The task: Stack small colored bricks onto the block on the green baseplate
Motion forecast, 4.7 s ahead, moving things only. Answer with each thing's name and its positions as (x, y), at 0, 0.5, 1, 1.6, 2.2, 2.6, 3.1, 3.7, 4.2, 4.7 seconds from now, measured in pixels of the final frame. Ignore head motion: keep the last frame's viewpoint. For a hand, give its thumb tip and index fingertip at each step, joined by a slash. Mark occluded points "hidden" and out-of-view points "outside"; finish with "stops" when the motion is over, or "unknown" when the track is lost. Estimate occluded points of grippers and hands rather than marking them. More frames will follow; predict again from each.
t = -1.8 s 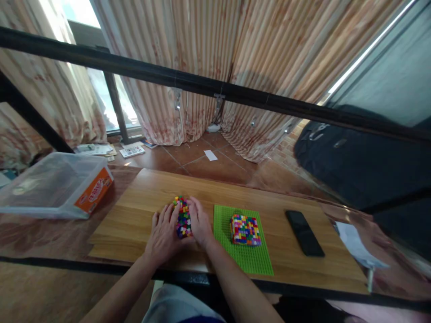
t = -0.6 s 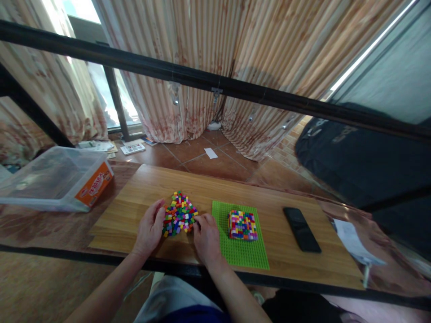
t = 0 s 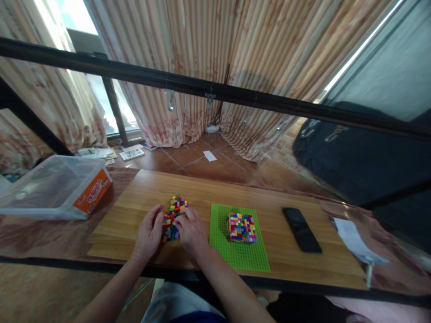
left hand: (161, 214)/(163, 207) (197, 236)/(199, 227) (208, 238)/(208, 229) (213, 238)/(214, 235) (211, 238)/(214, 236) (211, 238)/(214, 236) (210, 237)/(212, 235) (205, 233)/(205, 225) (205, 234)/(205, 229) (209, 234)/(208, 231)
right hand: (176, 223)/(173, 224) (200, 235)/(191, 230) (212, 237)/(206, 234) (245, 217)/(237, 213) (233, 211)/(229, 215) (232, 211)/(229, 215) (243, 213)/(239, 209) (212, 238)/(206, 229) (208, 235)/(202, 233) (242, 215)/(236, 213)

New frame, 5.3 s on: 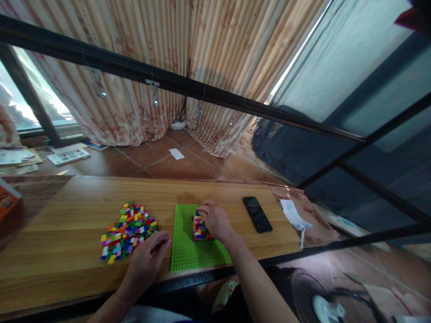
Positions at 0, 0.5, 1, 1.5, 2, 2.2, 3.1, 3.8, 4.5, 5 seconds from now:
right hand: (200, 210)/(195, 214) (199, 212)/(197, 220) (200, 211)/(195, 208) (196, 212)/(192, 215) (197, 212)/(192, 211) (203, 206)/(197, 206) (202, 207)/(196, 209) (196, 211)/(192, 215) (178, 244)/(170, 242) (165, 245)/(161, 246)

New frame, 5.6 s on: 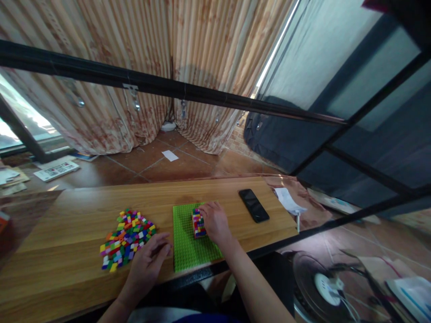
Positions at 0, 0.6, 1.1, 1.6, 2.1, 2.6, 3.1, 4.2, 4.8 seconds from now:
small yellow brick: hidden hidden hidden hidden (151, 232) (156, 229) (168, 223) (201, 210) hidden
left hand: (169, 245)/(170, 237) (170, 246)/(171, 239) (169, 247)/(172, 239) (178, 266)/(176, 273) (179, 270)/(176, 274) (178, 266)/(179, 269) (178, 262)/(179, 267) (179, 259)/(181, 263) (179, 259)/(181, 262)
right hand: (200, 210)/(197, 212) (199, 209)/(194, 213) (199, 210)/(195, 211) (171, 235)/(163, 236) (155, 228)/(148, 231) (161, 230)/(153, 231) (172, 223)/(164, 223) (202, 208)/(198, 213) (201, 209)/(197, 212)

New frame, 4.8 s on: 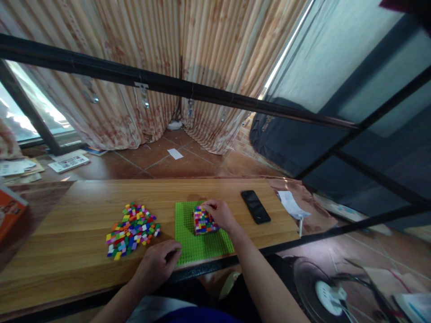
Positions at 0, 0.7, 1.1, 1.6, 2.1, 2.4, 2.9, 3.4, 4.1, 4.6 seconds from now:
small yellow brick: hidden hidden hidden hidden hidden hidden hidden hidden (170, 240) (194, 227)
small white brick: hidden hidden hidden hidden hidden hidden hidden (121, 236) (167, 239) (173, 241)
left hand: (180, 252)/(181, 255) (178, 253)/(180, 257) (127, 266)/(130, 258) (107, 245)/(111, 233) (109, 242)/(113, 237) (114, 240)/(117, 236) (119, 237)/(126, 233) (120, 236)/(121, 237) (169, 242)/(168, 239) (175, 244)/(173, 243)
right hand: (202, 206)/(199, 209) (195, 219)/(190, 217) (169, 245)/(161, 246) (154, 256)/(146, 259) (156, 252)/(148, 256) (157, 252)/(148, 257) (158, 253)/(148, 257) (157, 253)/(148, 258) (171, 242)/(162, 243) (197, 229)/(191, 228)

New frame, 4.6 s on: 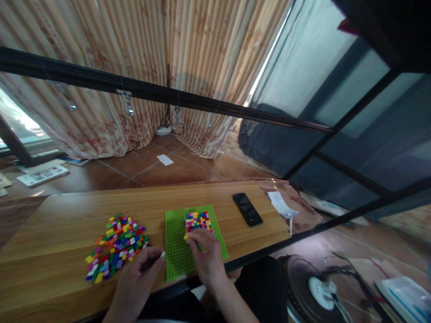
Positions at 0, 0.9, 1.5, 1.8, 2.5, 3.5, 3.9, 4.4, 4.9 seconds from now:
small yellow brick: (186, 238) (199, 214) (200, 215) hidden hidden hidden hidden hidden hidden
left hand: (166, 258)/(163, 257) (162, 264)/(163, 263) (162, 262)/(164, 261) (159, 264)/(163, 256) (158, 264)/(161, 257) (161, 266)/(165, 260) (161, 265)/(165, 261) stops
right hand: (189, 240)/(183, 239) (200, 214)/(196, 216) (202, 214)/(198, 212) (180, 245)/(172, 243) (164, 261)/(155, 268) (204, 214)/(200, 215) (203, 214)/(199, 217) (202, 214)/(200, 220) (204, 222)/(198, 221)

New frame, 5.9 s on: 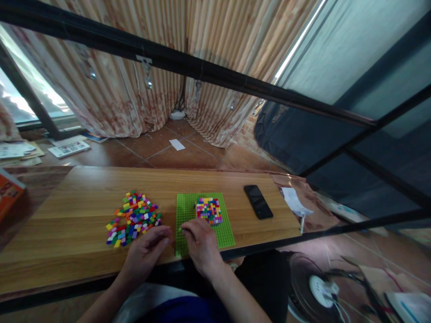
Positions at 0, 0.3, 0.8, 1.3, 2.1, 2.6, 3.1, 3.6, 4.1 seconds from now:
small green brick: (181, 230) (219, 201) (214, 198) hidden hidden hidden hidden hidden hidden
left hand: (168, 238)/(169, 233) (169, 238)/(170, 235) (169, 239)/(171, 236) (170, 240)/(171, 236) (170, 240)/(173, 237) (170, 241)/(173, 238) (172, 241)/(174, 236) (186, 260)/(188, 233) (186, 257)/(189, 232)
right hand: (185, 229)/(179, 230) (221, 203)/(217, 203) (217, 199)/(213, 201) (216, 200)/(212, 201) (214, 197)/(210, 200) (211, 199)/(206, 201) (211, 201)/(207, 203) (211, 201)/(205, 204) (224, 198)/(220, 192)

